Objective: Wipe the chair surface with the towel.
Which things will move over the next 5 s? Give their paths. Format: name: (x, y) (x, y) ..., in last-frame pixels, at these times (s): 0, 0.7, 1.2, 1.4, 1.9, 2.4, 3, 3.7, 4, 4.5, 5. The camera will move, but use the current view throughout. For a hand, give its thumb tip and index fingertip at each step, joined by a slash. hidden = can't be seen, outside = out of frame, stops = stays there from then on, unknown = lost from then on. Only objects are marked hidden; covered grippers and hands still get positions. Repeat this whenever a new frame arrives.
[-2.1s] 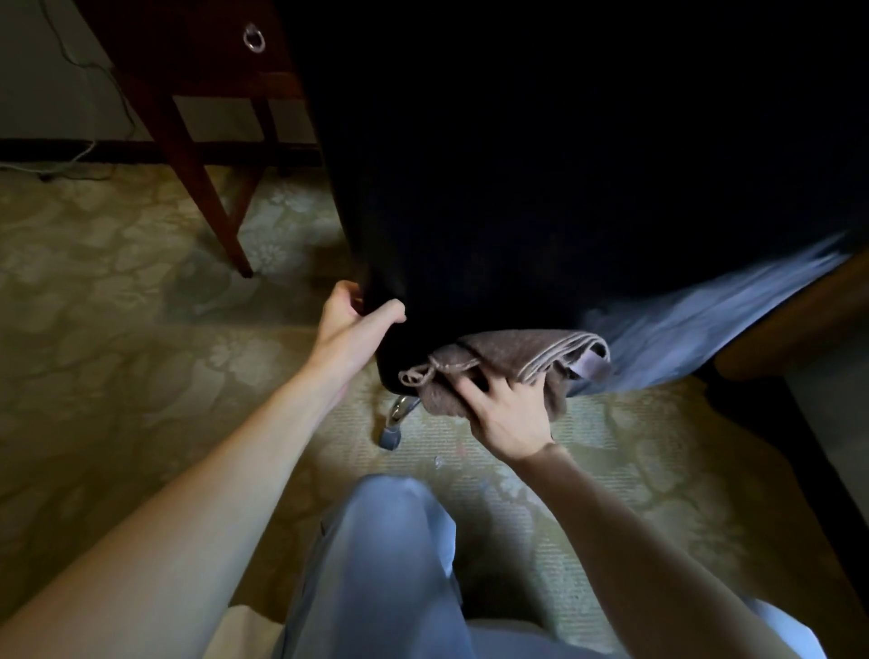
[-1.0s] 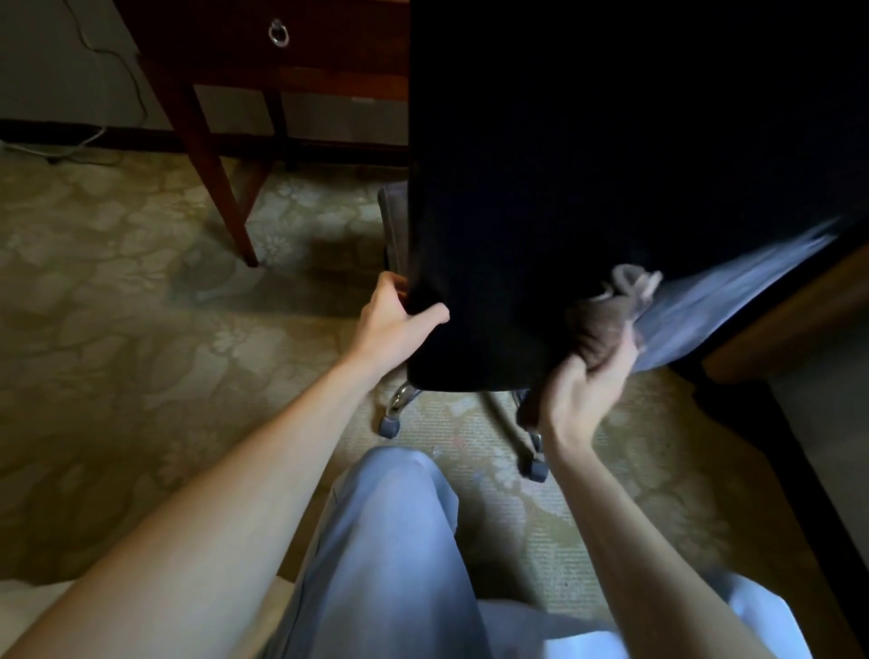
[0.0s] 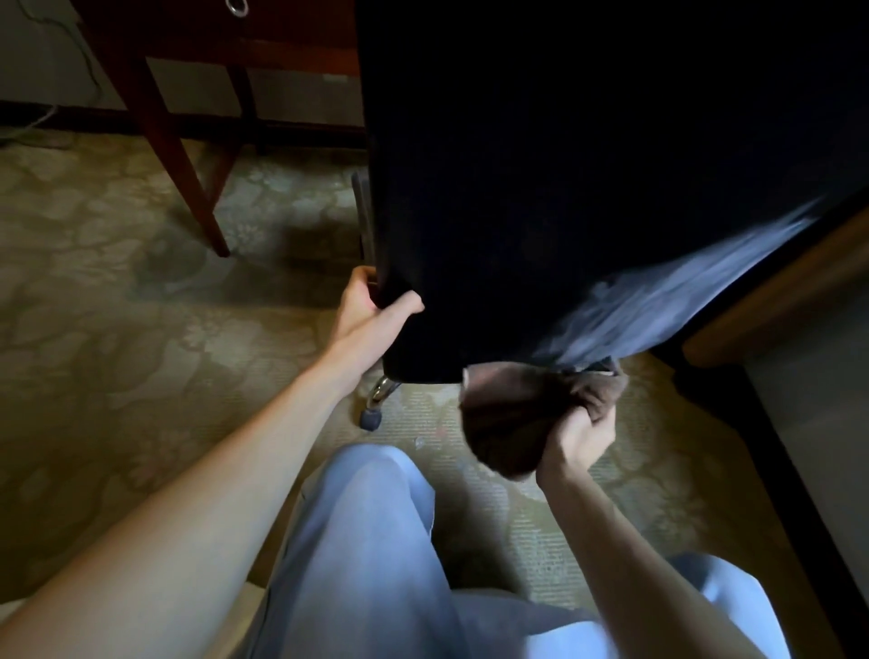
brown towel: (532, 408) (433, 410) (423, 396) (417, 390) (478, 414) (457, 376) (476, 312) (819, 179) (539, 265) (525, 356) (812, 174)
black swivel office chair: (563, 177) (574, 181) (583, 182) (577, 183) (554, 181) (527, 165) (548, 134) (578, 110) (562, 109) (551, 127) (555, 125)
left hand: (423, 302)/(399, 281) (440, 313)/(417, 293) (450, 318)/(426, 298) (437, 311)/(414, 290) (382, 305)/(347, 303) (374, 236)/(315, 196) (411, 288)/(373, 251) (442, 256)/(450, 254) (420, 267)/(427, 268) (466, 275)/(463, 274) (465, 260)/(466, 264)
right hand: (594, 396)/(595, 366) (460, 391)/(460, 381) (451, 379)/(451, 374) (453, 378)/(449, 375) (502, 391)/(498, 390) (484, 373)/(477, 359) (506, 311)/(497, 283) (716, 259)/outside (521, 311)/(511, 232) (518, 367)/(493, 347) (742, 209)/(825, 142)

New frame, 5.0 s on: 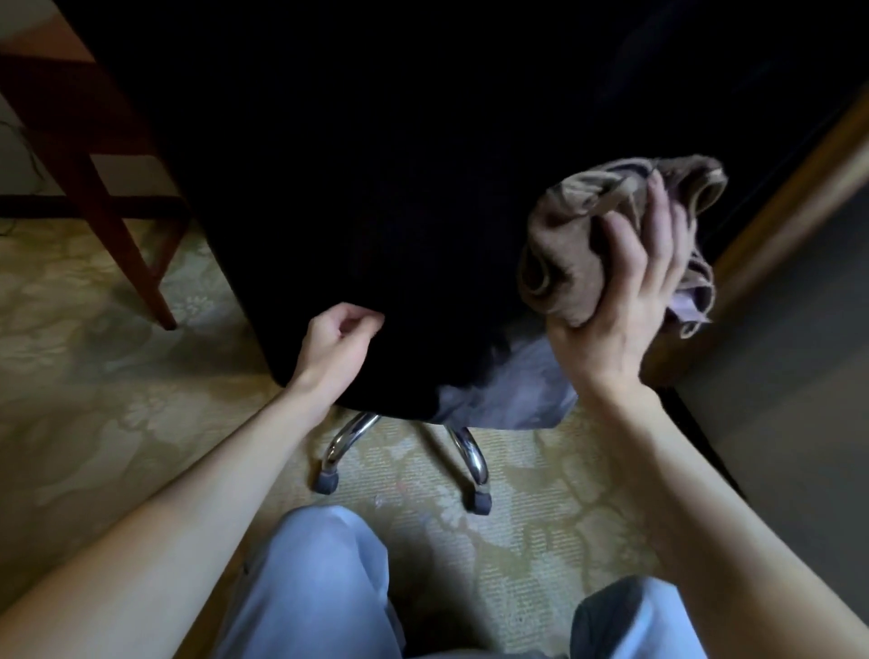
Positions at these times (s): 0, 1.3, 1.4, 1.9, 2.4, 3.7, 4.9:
brown towel: (611, 238) (691, 255) (667, 267) (450, 369) (717, 297) (607, 325) (449, 445)
black swivel office chair: (441, 204) (466, 202) (461, 210) (462, 223) (449, 211) (445, 232) (457, 227)
left hand: (378, 319)/(383, 321) (391, 324)/(378, 322) (390, 325)/(377, 324) (376, 337)/(365, 323) (373, 334)/(361, 321) (373, 349)/(371, 323) (365, 366)/(367, 324)
right hand: (573, 266)/(612, 215) (661, 273)/(730, 218) (620, 291)/(696, 229) (431, 413)/(444, 341) (693, 328)/(753, 258) (593, 355)/(630, 290) (445, 467)/(427, 428)

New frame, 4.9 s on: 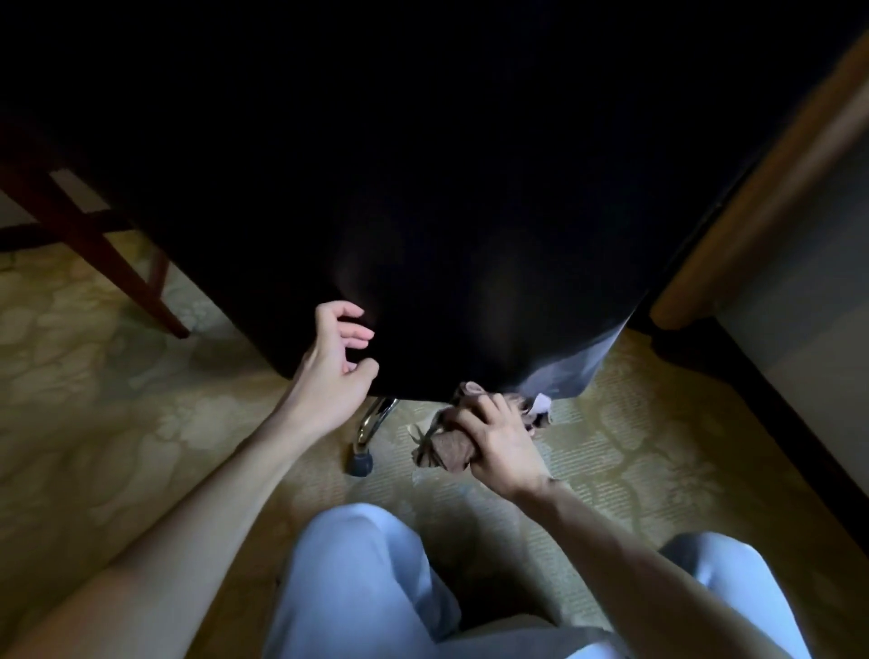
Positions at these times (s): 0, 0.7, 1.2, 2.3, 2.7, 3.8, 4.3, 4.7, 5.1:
brown towel: (472, 427) (493, 335) (481, 417) (575, 349) (558, 405) (628, 326) (594, 415) (657, 343) (568, 369)
black swivel office chair: (441, 183) (418, 204) (415, 200) (452, 178) (455, 158) (439, 148) (455, 169) (454, 173) (464, 193)
left hand: (365, 361)/(357, 315) (337, 372)/(341, 319) (337, 380)/(347, 321) (416, 350)/(443, 322) (436, 355)/(474, 315) (399, 334)/(411, 321) (396, 326)/(421, 313) (403, 329)/(421, 318) (409, 339)/(425, 321)
right hand: (472, 451)/(447, 411) (462, 339)/(440, 313) (452, 445)/(434, 419) (528, 367)/(508, 342) (542, 450)/(524, 432) (591, 338)/(582, 308) (584, 435)/(553, 413) (630, 358)/(659, 316) (548, 401)/(576, 350)

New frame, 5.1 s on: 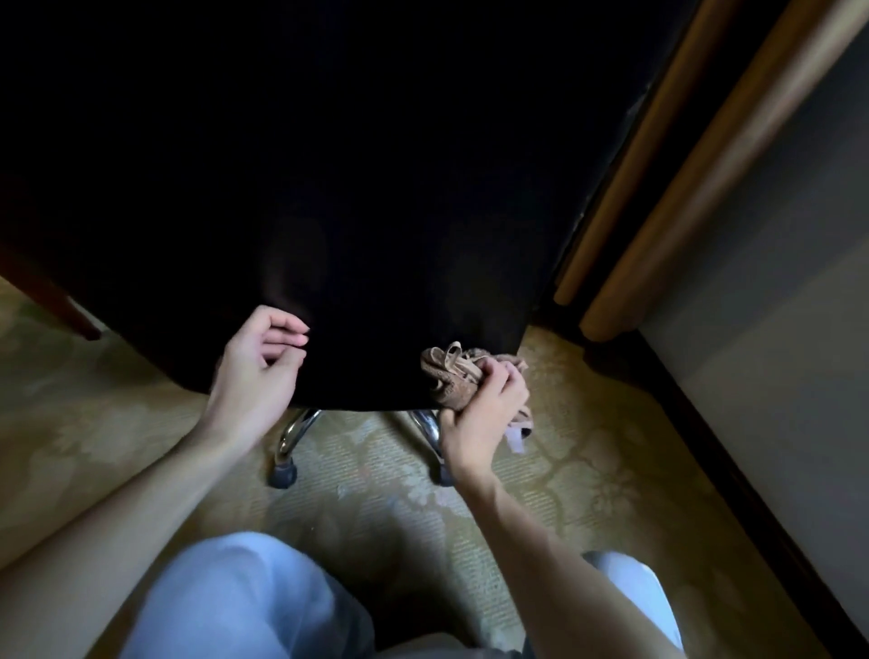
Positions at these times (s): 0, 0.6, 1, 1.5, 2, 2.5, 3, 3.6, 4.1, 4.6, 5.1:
brown towel: (472, 382) (446, 332) (347, 179) (394, 360) hidden (391, 104) outside (277, 99) outside outside (164, 86)
black swivel office chair: (353, 197) (327, 158) (249, 125) (227, 113) (128, 168) (182, 174) (147, 202) (195, 200) (269, 201) (273, 175) (282, 188)
left hand: (294, 349)/(308, 331) (238, 360)/(257, 322) (30, 324)/(48, 289) (38, 323)/(65, 292) (13, 95)/(30, 20) outside outside outside outside outside outside
right hand: (451, 415)/(481, 363) (426, 363)/(454, 319) (290, 187)/(275, 122) (343, 386)/(319, 367) unknown

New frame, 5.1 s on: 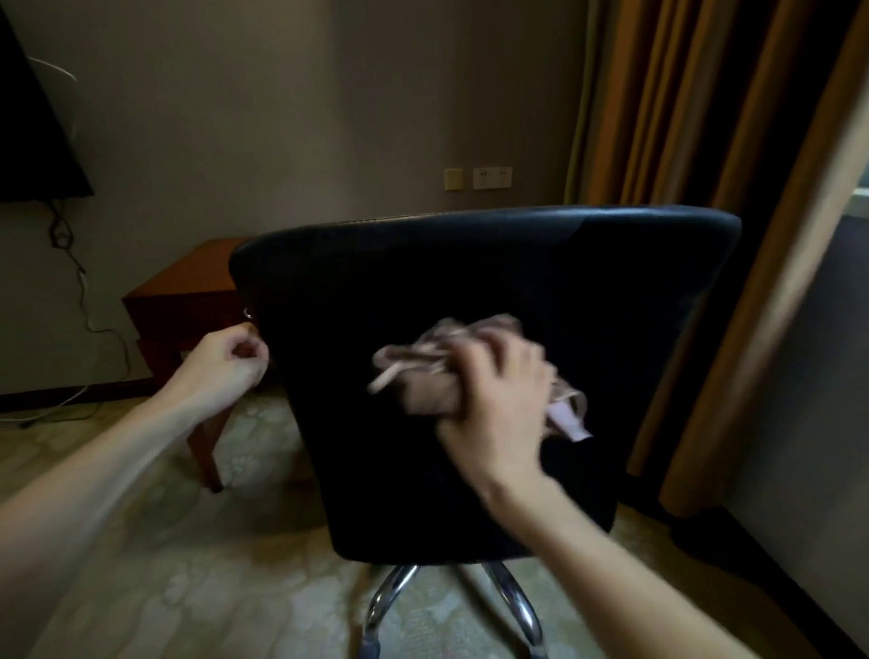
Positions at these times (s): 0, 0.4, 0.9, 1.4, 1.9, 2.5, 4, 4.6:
brown towel: (468, 370) (594, 312) (467, 465) (541, 457) (453, 519) (437, 520) (576, 491) (691, 312)
black swivel office chair: (468, 394) (472, 393) (486, 390) (468, 366) (484, 366) (515, 389) (537, 410) (542, 403)
left hand: (257, 368)/(266, 368) (278, 387)/(280, 373) (311, 428)/(317, 422) (316, 466)/(324, 453) (331, 472)/(347, 463) (414, 489)/(428, 481) (456, 475)/(475, 467) (510, 483)/(522, 462)
right hand: (450, 404)/(452, 342) (553, 336)/(611, 284) (464, 494)/(478, 438) (512, 472)/(545, 447) (448, 542)/(465, 495) (424, 556)/(447, 507) (562, 496)/(561, 470) (666, 327)/(682, 284)

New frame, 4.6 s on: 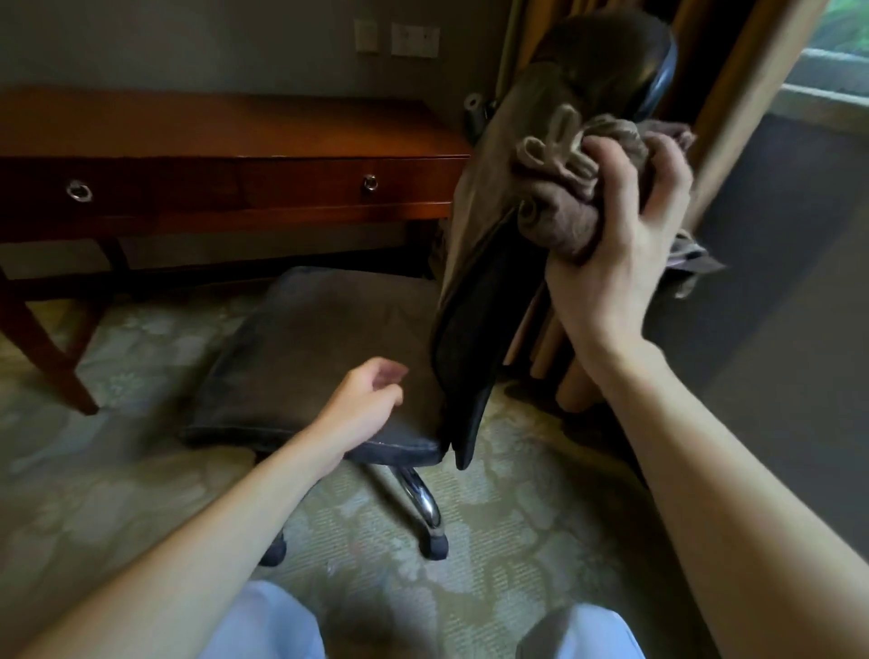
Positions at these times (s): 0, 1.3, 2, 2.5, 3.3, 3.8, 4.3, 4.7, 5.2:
brown towel: (600, 187) (522, 341) (514, 411) (586, 269) (555, 349) (537, 212) (512, 289) (556, 181) (513, 224)
black swivel office chair: (434, 306) (429, 298) (429, 300) (437, 293) (443, 290) (437, 282) (432, 275) stops
left hand: (394, 394)/(409, 371) (438, 408)/(426, 367) (433, 424)/(422, 379) (427, 429)/(418, 382) (385, 442)/(379, 403) unknown
right hand: (570, 208)/(596, 148) (509, 362)/(524, 323) (512, 423)/(505, 393) (572, 280)/(595, 249) (547, 382)/(557, 312) (538, 234)/(544, 159) (505, 328)/(512, 259) (537, 223)/(581, 158) (492, 262)/(513, 195)

